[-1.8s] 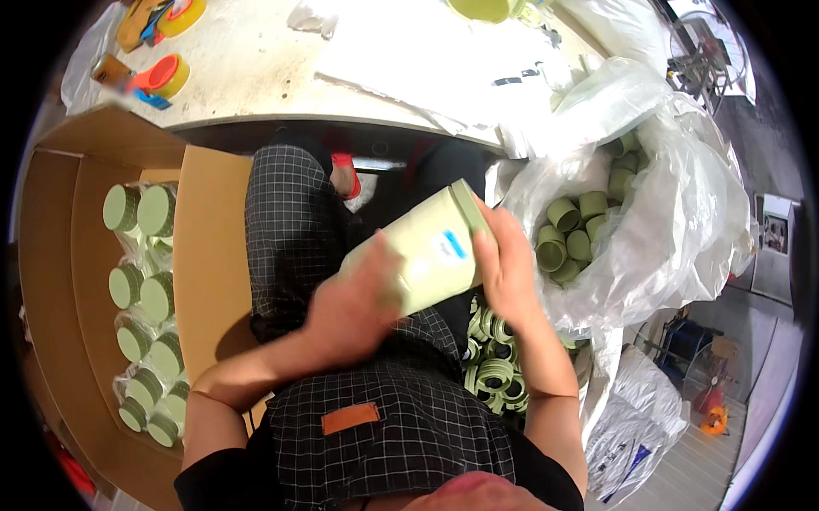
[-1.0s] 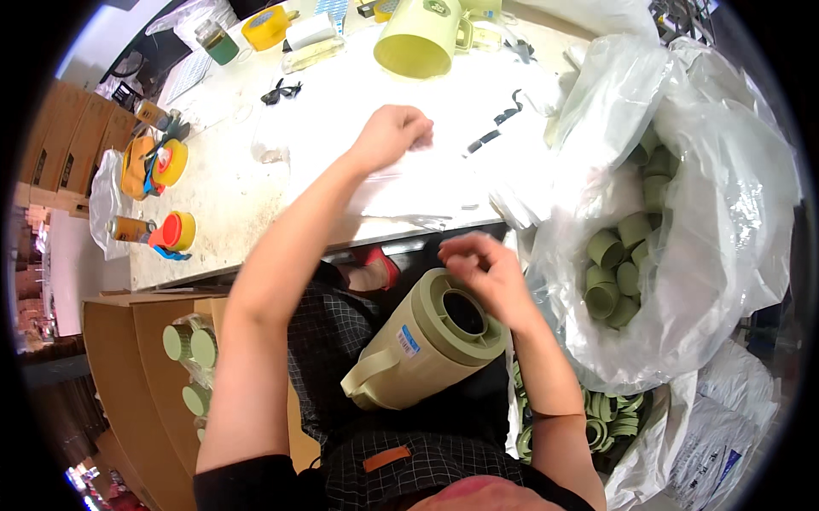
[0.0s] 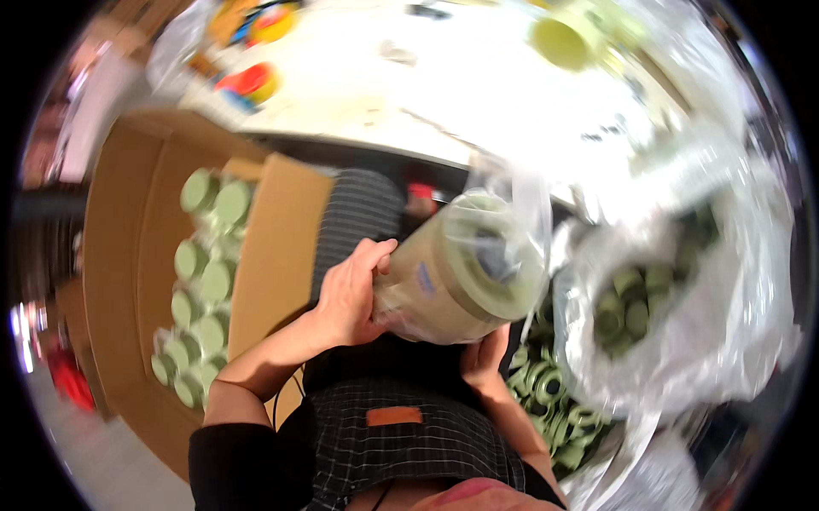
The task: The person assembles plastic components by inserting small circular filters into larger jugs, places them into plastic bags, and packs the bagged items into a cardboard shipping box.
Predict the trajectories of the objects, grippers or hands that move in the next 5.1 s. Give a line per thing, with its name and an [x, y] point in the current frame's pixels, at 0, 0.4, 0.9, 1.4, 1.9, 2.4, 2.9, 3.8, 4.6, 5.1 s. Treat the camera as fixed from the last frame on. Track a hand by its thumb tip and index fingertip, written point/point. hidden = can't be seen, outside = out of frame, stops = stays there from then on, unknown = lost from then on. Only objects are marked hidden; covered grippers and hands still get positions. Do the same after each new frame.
pale green plastic jug: [454, 275] [219, 242] [208, 335] hidden hidden hidden hidden hidden hidden hidden
clear plastic bag: [480, 249] [210, 229] [212, 332] hidden hidden hidden hidden hidden hidden hidden
pale green plastic jug: [573, 34] [573, 34] [573, 34] [573, 34] [573, 34] [574, 26] [385, 134] [480, 217] [439, 291] [487, 308]
green cup-shaped cap: hidden hidden hidden hidden hidden hidden hidden [525, 318] [450, 323] hidden
green threaded ring insert: hidden hidden hidden hidden hidden hidden hidden hidden [508, 380] [536, 368]
left hand: [401, 308]/[399, 244] [234, 318]/[217, 301] [186, 315]/[193, 313] [291, 288]/[273, 258] [467, 234]/[468, 230] [476, 168]/[483, 130] [320, 154]/[323, 136] [391, 115]/[411, 97] [435, 314]/[427, 252] [499, 288]/[520, 255]
right hand: [478, 319]/[480, 300] [324, 349]/[302, 304] [448, 283]/[449, 270] [598, 289]/[600, 290] [572, 285]/[575, 281] [583, 24]/[588, 16] [610, 277]/[628, 282] [529, 318]/[540, 293] [521, 377]/[510, 381] [549, 373]/[550, 365]

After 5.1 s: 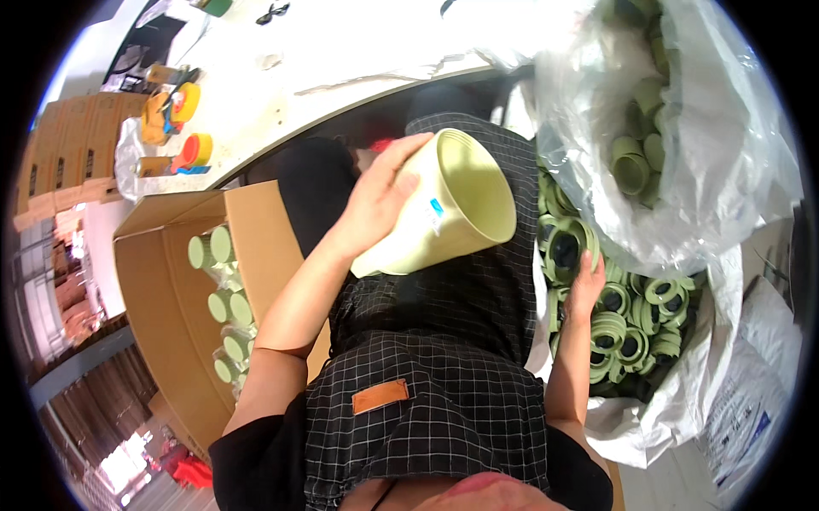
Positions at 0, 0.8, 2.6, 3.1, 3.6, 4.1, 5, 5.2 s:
pale green plastic jug: [435, 211] [423, 193] [370, 231] [376, 191] [393, 161] [390, 175] [341, 181] [248, 218]
green threaded ring insert: [569, 250] [493, 120] [431, 181] [410, 148] [412, 127] [434, 130] [332, 134] [199, 179]
clear plastic bag: hidden hidden hidden hidden [378, 49] [413, 40] [355, 152] [241, 198]
pale green plastic jug: outside outside [347, 129] [204, 73] [161, 54] stops
left hand: [418, 184]/[422, 142] [420, 199]/[391, 149] [341, 208]/[370, 202] [250, 91]/[263, 82] [388, 26]/[384, 25] [399, 70]/[394, 66] [342, 258]/[309, 235] [288, 296]/[266, 282]
right hand: [584, 248]/[585, 240] [504, 151]/[514, 112] [412, 212]/[416, 157] [415, 146]/[393, 132] [406, 134]/[384, 86] [459, 71]/[462, 69] [407, 255]/[403, 212] [339, 286]/[319, 237]

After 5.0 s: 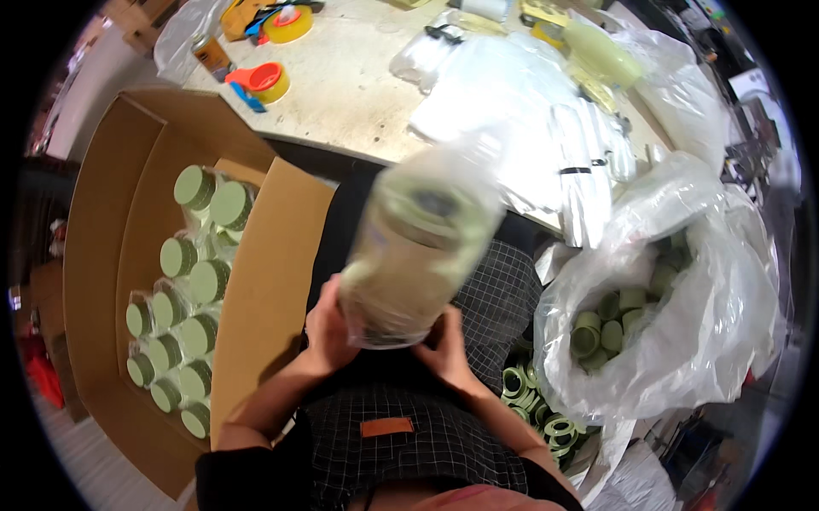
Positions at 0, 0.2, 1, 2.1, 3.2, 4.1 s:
pale green plastic jug: [412, 253] [304, 221] [155, 287] hidden hidden hidden
green threaded ring insert: [429, 204] [277, 135] hidden hidden hidden hidden
clear plastic bag: [429, 230] [299, 188] [158, 288] hidden hidden hidden
pale green plastic jug: [601, 51] [601, 51] [601, 51] [499, 198] [462, 239] [454, 250]
green cup-shaped cap: hidden hidden hidden hidden [600, 301] [438, 338]
left hand: [363, 314]/[352, 280] [281, 313]/[274, 292] [156, 294]/[142, 285] [373, 237]/[346, 194] [385, 211]/[399, 213] [459, 277]/[405, 242]
right hand: [412, 336]/[428, 300] [350, 338]/[351, 282] [540, 165]/[551, 154] [521, 141]/[525, 142] [586, 310]/[620, 292] [472, 311]/[447, 301]

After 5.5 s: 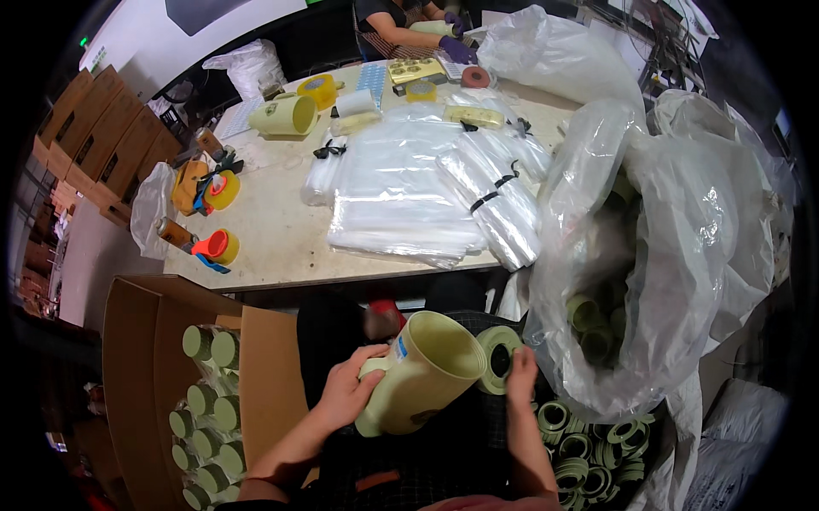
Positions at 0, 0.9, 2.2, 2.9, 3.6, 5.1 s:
pale green plastic jug: [420, 373] [415, 381] [422, 374] [428, 364] [421, 362] [239, 368]
green threaded ring insert: [499, 359] [452, 354] [455, 334] [462, 345] [455, 336] [169, 326]
clear plastic bag: hidden hidden hidden [404, 216] [427, 183] [203, 362]
left hand: [383, 374]/[384, 349] [369, 383]/[379, 360] [380, 395]/[379, 370] [427, 212]/[419, 215] [446, 216]/[450, 231] [253, 426]/[235, 417]
right hand: [522, 353]/[519, 345] [441, 409]/[430, 366] [453, 317]/[444, 300] [435, 289]/[425, 290] [449, 265]/[456, 256] [316, 442]/[291, 392]

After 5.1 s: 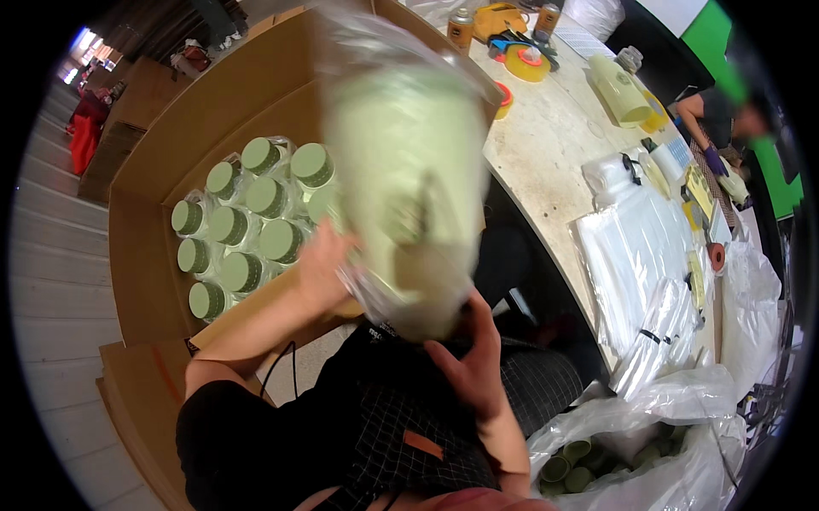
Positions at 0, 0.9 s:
pale green plastic jug: [409, 198] [251, 172]
green cup-shaped cap: [429, 319] [246, 166]
clear plastic bag: [399, 160] [254, 174]
left hand: [367, 256]/[362, 232] [273, 163]/[262, 161]
right hand: [427, 347]/[459, 290] [485, 337]/[491, 324]

